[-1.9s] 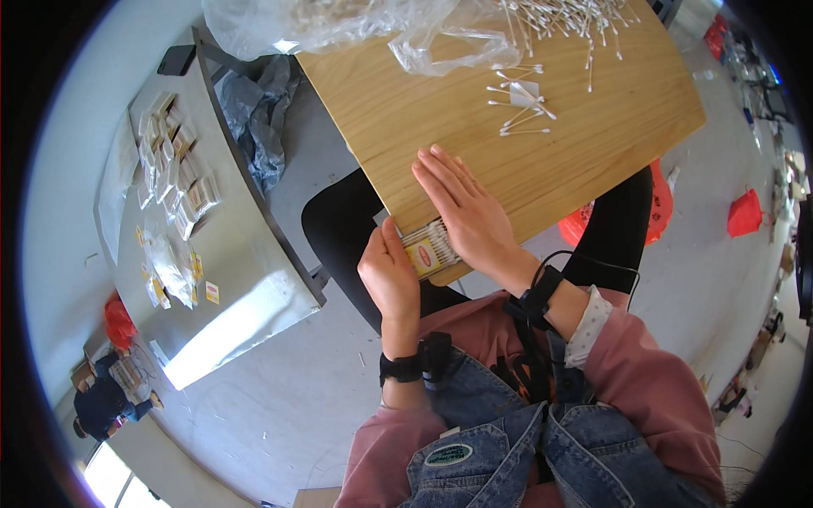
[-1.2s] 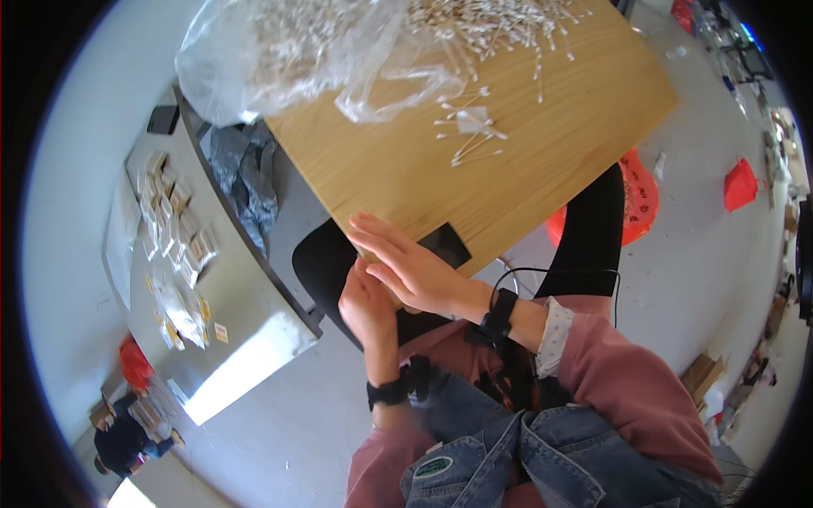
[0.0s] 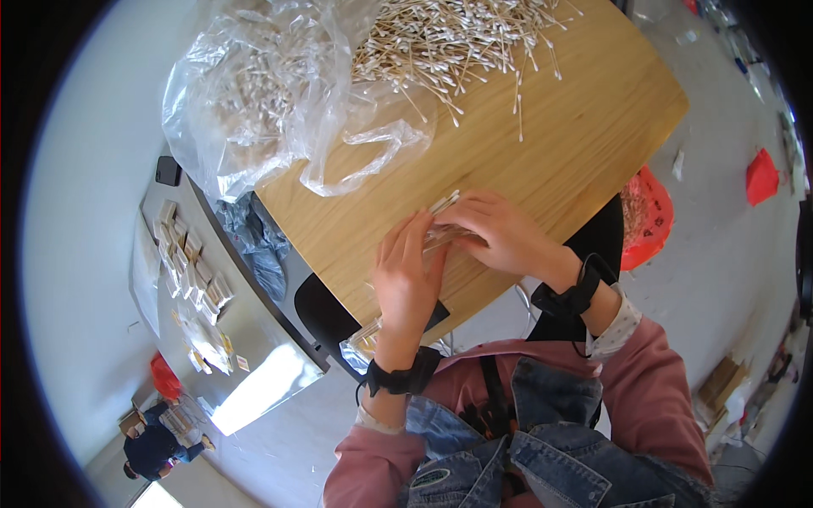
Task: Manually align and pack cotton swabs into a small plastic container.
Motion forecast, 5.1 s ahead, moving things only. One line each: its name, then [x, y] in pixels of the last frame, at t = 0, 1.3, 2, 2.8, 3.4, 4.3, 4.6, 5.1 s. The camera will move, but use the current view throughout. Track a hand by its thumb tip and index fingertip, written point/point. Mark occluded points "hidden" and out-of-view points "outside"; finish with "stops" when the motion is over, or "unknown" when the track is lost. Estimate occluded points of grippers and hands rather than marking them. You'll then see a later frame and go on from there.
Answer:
bunch of wooden cotton swabs: [441, 226] [445, 222] [441, 255] [453, 236] [450, 237] [451, 233] [449, 222] [456, 235]
left hand: [436, 245]/[430, 216] [484, 241]/[424, 198] [508, 272]/[446, 230] [508, 261]/[447, 221] [505, 258]/[440, 219] [489, 254]/[430, 217] [491, 249]/[425, 205] [504, 270]/[438, 222]
right hand: [458, 237]/[441, 225] [523, 170]/[514, 137] [450, 227]/[450, 224] [492, 161]/[496, 161] [470, 204]/[463, 195] [476, 191]/[473, 187] [478, 199]/[467, 193] [486, 215]/[477, 203]

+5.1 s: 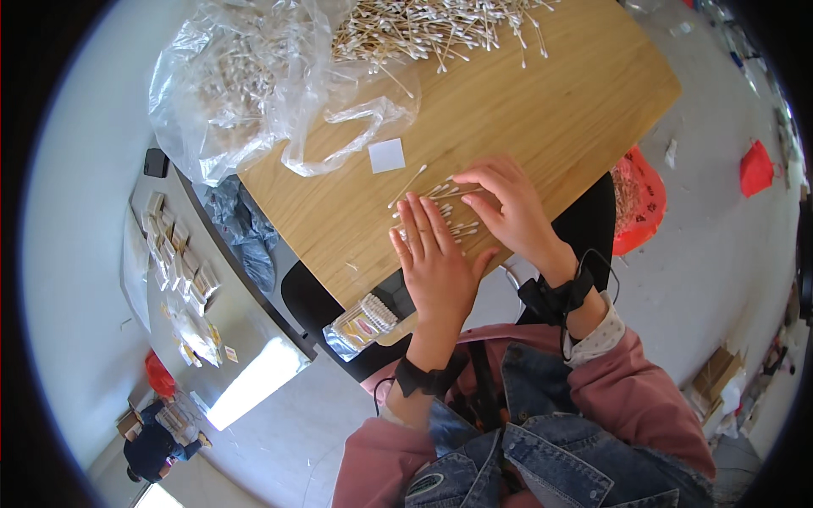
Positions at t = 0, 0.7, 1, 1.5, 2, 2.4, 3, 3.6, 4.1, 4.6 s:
bunch of wooden cotton swabs: [442, 213] [430, 219] [431, 218] [430, 217] [431, 218] [431, 216] [439, 201] [445, 217] [432, 223] [432, 229]
left hand: [493, 250]/[424, 200] [421, 255]/[414, 245] [423, 250]/[416, 246] [429, 266]/[425, 262] [436, 263]/[431, 262] [439, 257]/[435, 256] [473, 211]/[410, 169] [470, 236]/[408, 196] [362, 228]/[348, 193] [389, 208]/[367, 178]
right hand: [473, 193]/[464, 180] [486, 261]/[484, 250] [471, 255]/[467, 245] [479, 242]/[482, 230] [488, 238]/[482, 227] [487, 236]/[481, 220] [496, 219]/[486, 196] [485, 179]/[478, 153] [445, 164]/[431, 140] [427, 188]/[402, 171]

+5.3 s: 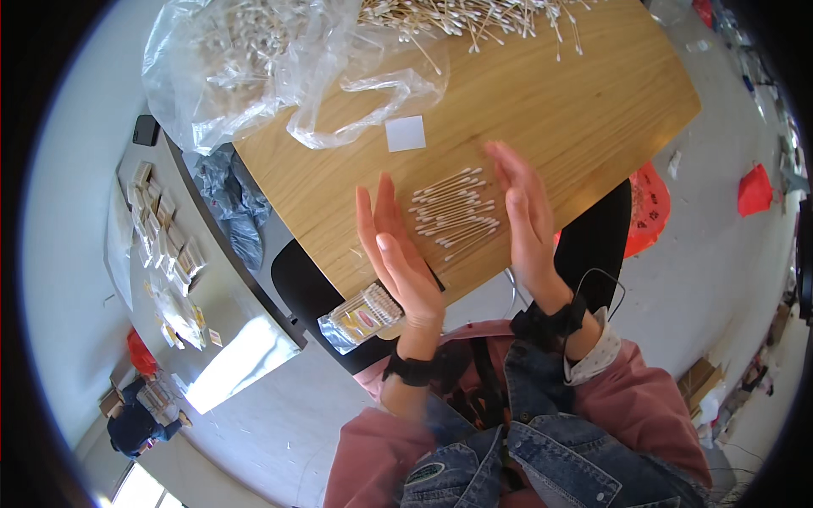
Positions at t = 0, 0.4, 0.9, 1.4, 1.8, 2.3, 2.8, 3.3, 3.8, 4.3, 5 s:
left hand: [389, 219]/[372, 175] [385, 234]/[363, 183] [385, 225]/[374, 172] [412, 284]/[371, 234] [401, 244]/[365, 198] [393, 213]/[365, 170] [498, 241]/[431, 185] stops
right hand: [491, 195]/[487, 149] [503, 183]/[487, 137] [492, 162]/[465, 125] [467, 260]/[482, 185] [495, 203]/[507, 145] [502, 156]/[471, 120] [519, 182]/[503, 167] [507, 220]/[505, 230] [507, 216]/[502, 226] [507, 213]/[497, 220] [506, 210]/[491, 211]

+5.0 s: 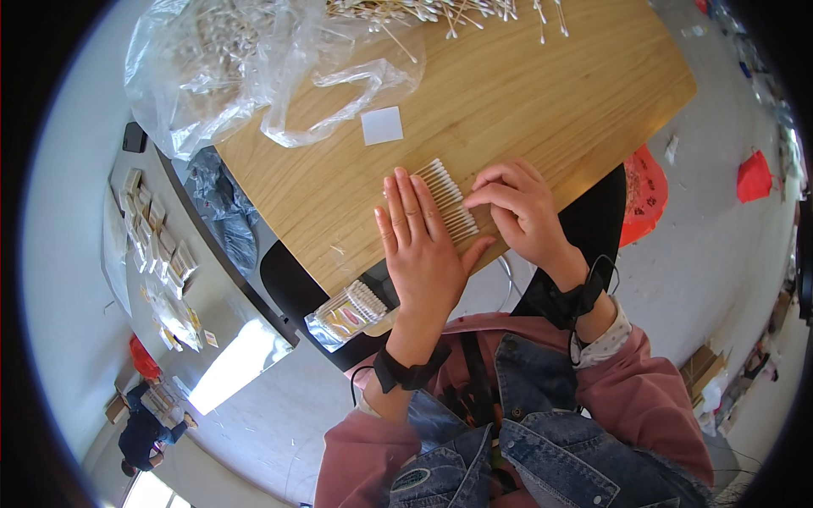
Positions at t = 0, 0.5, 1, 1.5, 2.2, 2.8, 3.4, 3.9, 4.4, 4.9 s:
clear swab packet with yellow label: [347, 315] [347, 315] [347, 315] [347, 315] [347, 315] [347, 315] [362, 301] [360, 305] [356, 310] [350, 313]
bunch of wooden cotton swabs: [441, 203] [441, 203] [442, 203] [453, 215] [423, 234] [394, 267] [391, 274] [377, 289] [372, 294] [366, 300]
small bunch of a few cotton swabs: hidden hidden hidden [425, 165] [440, 126] stops
right hand: [491, 200]/[474, 201] [489, 197]/[469, 192] [483, 192]/[465, 185] [444, 164]/[448, 162] [425, 186]/[410, 136] [391, 225]/[362, 184] [387, 234]/[351, 202] [373, 253]/[337, 222] [350, 271]/[316, 240] [364, 265]/[348, 222]

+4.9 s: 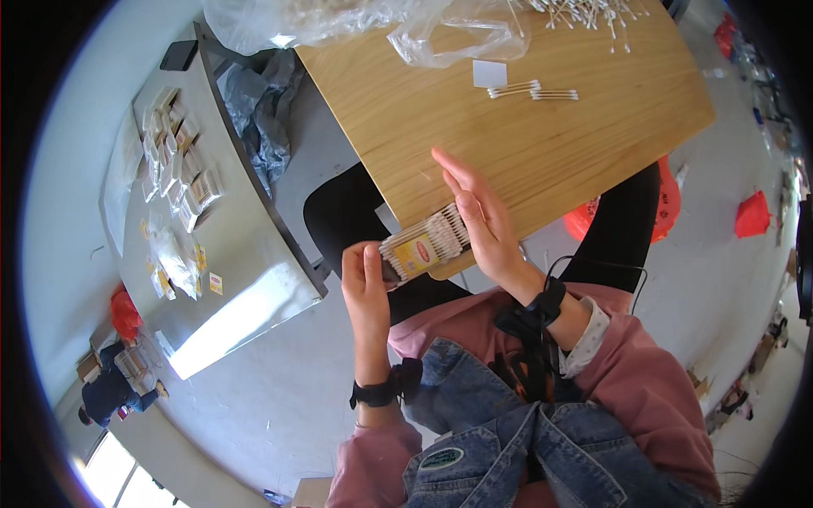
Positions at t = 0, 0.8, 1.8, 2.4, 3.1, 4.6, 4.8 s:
clear swab packet with yellow label: [417, 251] [415, 252] [420, 244] [416, 247] [412, 252] [502, 207] [504, 213]
left hand: [369, 245]/[378, 246] [401, 279]/[397, 272] [439, 267]/[421, 217] [434, 260]/[423, 219] [419, 236]/[398, 235] [497, 206]/[499, 191] [498, 210]/[499, 194]
right hand: [459, 191]/[441, 152] [450, 207]/[432, 163] unknown

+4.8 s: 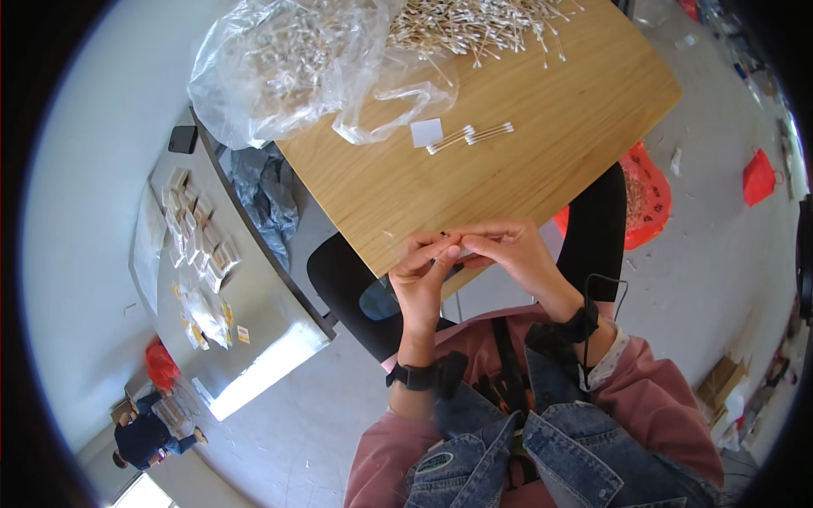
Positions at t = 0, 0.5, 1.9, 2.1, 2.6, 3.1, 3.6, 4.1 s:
left hand: [455, 250]/[453, 237] [453, 246]/[453, 232] [444, 251]/[437, 229] [439, 246]/[439, 233] [442, 241]/[440, 232] [463, 236]/[458, 227] [472, 254]/[461, 222] [461, 256]/[456, 229]
right hand: [466, 237]/[452, 232] [466, 235]/[452, 230] [488, 205]/[438, 222] stops

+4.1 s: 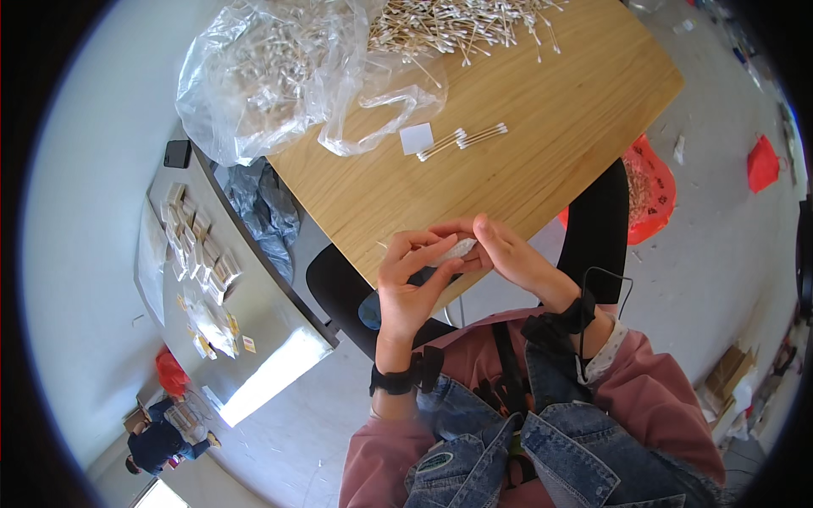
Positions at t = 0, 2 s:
left hand: [458, 265]/[451, 238] [456, 237]/[451, 222]
right hand: [477, 211]/[436, 232] [472, 225]/[463, 216]

